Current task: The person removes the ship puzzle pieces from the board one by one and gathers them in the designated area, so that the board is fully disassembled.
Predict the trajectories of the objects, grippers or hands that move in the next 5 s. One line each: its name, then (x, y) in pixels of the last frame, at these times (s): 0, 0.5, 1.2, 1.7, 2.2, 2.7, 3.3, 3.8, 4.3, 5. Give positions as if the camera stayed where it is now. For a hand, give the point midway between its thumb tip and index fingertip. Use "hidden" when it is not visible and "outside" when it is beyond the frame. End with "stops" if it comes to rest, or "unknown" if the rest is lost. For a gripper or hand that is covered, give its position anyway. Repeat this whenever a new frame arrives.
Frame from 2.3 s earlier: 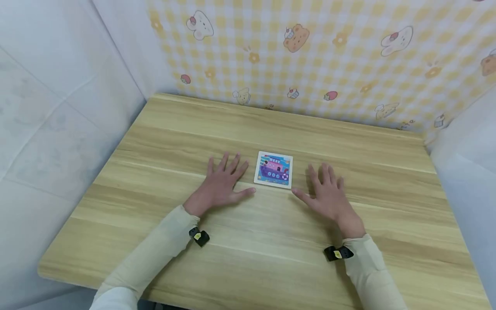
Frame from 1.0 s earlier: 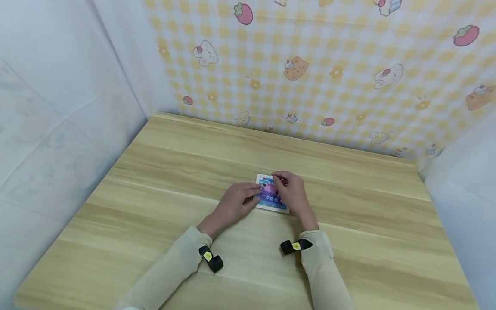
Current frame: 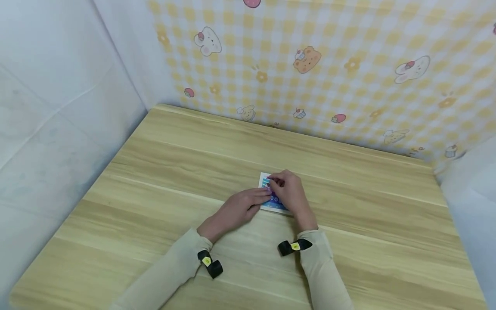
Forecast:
teal and white striped puzzle piece: (266, 181) (265, 181) (266, 182) (266, 182) (267, 182) (266, 181) (269, 183) (293, 177) (312, 189) (312, 191)
right hand: (267, 181) (266, 180) (267, 178) (266, 179) (266, 179) (264, 178) (270, 177) (295, 173) (314, 185) (314, 188)

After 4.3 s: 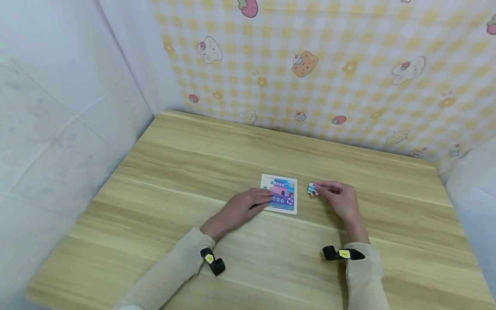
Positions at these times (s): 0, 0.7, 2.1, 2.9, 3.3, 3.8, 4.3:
right hand: (315, 186) (315, 188) (270, 184) stops

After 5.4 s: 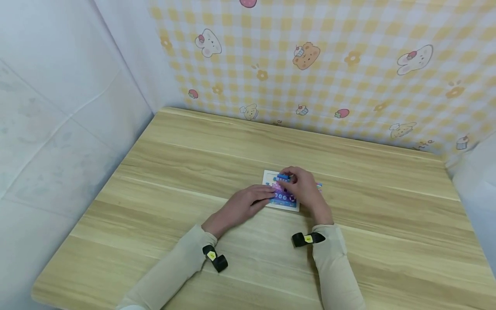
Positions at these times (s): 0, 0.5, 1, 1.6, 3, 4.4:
blue puzzle piece with ship windows: (281, 179) (280, 179) (280, 179) (280, 178) (336, 185) (340, 192)
right hand: (277, 179) (282, 178) (282, 178) (281, 176) (338, 183) (344, 188)

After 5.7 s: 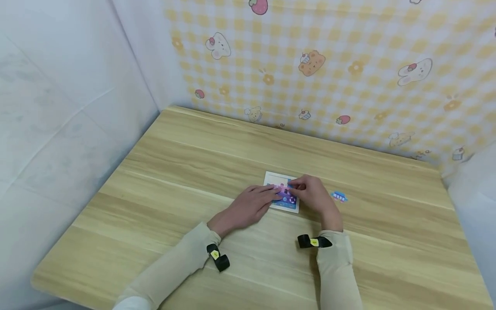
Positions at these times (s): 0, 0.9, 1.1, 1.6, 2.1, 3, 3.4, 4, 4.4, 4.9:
light blue sky puzzle piece: (291, 183) (290, 182) (290, 181) (294, 180) (343, 184) (365, 202) stops
right hand: (287, 188) (287, 187) (288, 184) (293, 179) (344, 183) (367, 200) (367, 199) (372, 200) (373, 201) (347, 188)

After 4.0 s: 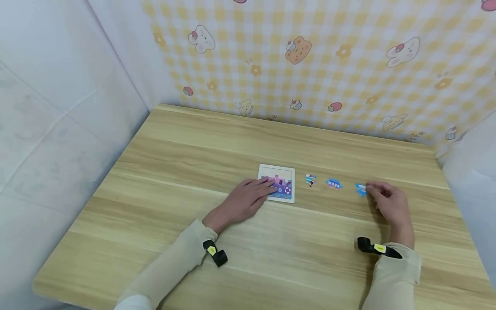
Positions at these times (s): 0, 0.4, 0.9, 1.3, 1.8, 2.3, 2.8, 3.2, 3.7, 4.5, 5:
purple ship bow puzzle piece: (265, 179) (265, 179) (265, 179) (265, 179) (264, 181) (264, 181) (265, 181) (265, 181) (271, 178) (311, 195) (309, 195)
left hand: (270, 193) (260, 199) (254, 200) (254, 199) (261, 201) (262, 201) unknown
right hand: (367, 187) (368, 188) (340, 177) (266, 174) (262, 180) (261, 180) (262, 178) (265, 178) (273, 173) (312, 192) (311, 193)

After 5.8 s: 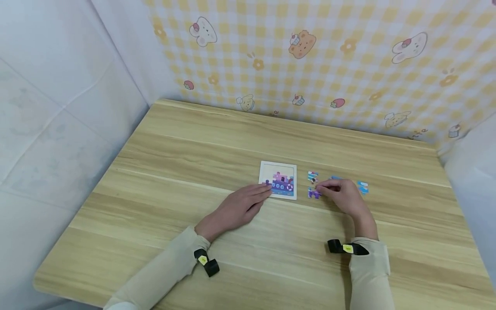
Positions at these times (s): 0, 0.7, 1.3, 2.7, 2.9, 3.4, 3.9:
pink ship cabin puzzle piece: (278, 179) (278, 179) (275, 178) (276, 179) (276, 178) (288, 179) (331, 191)
right hand: (317, 189) (279, 172) (273, 177) (275, 175) (275, 175) (291, 173) (333, 186)

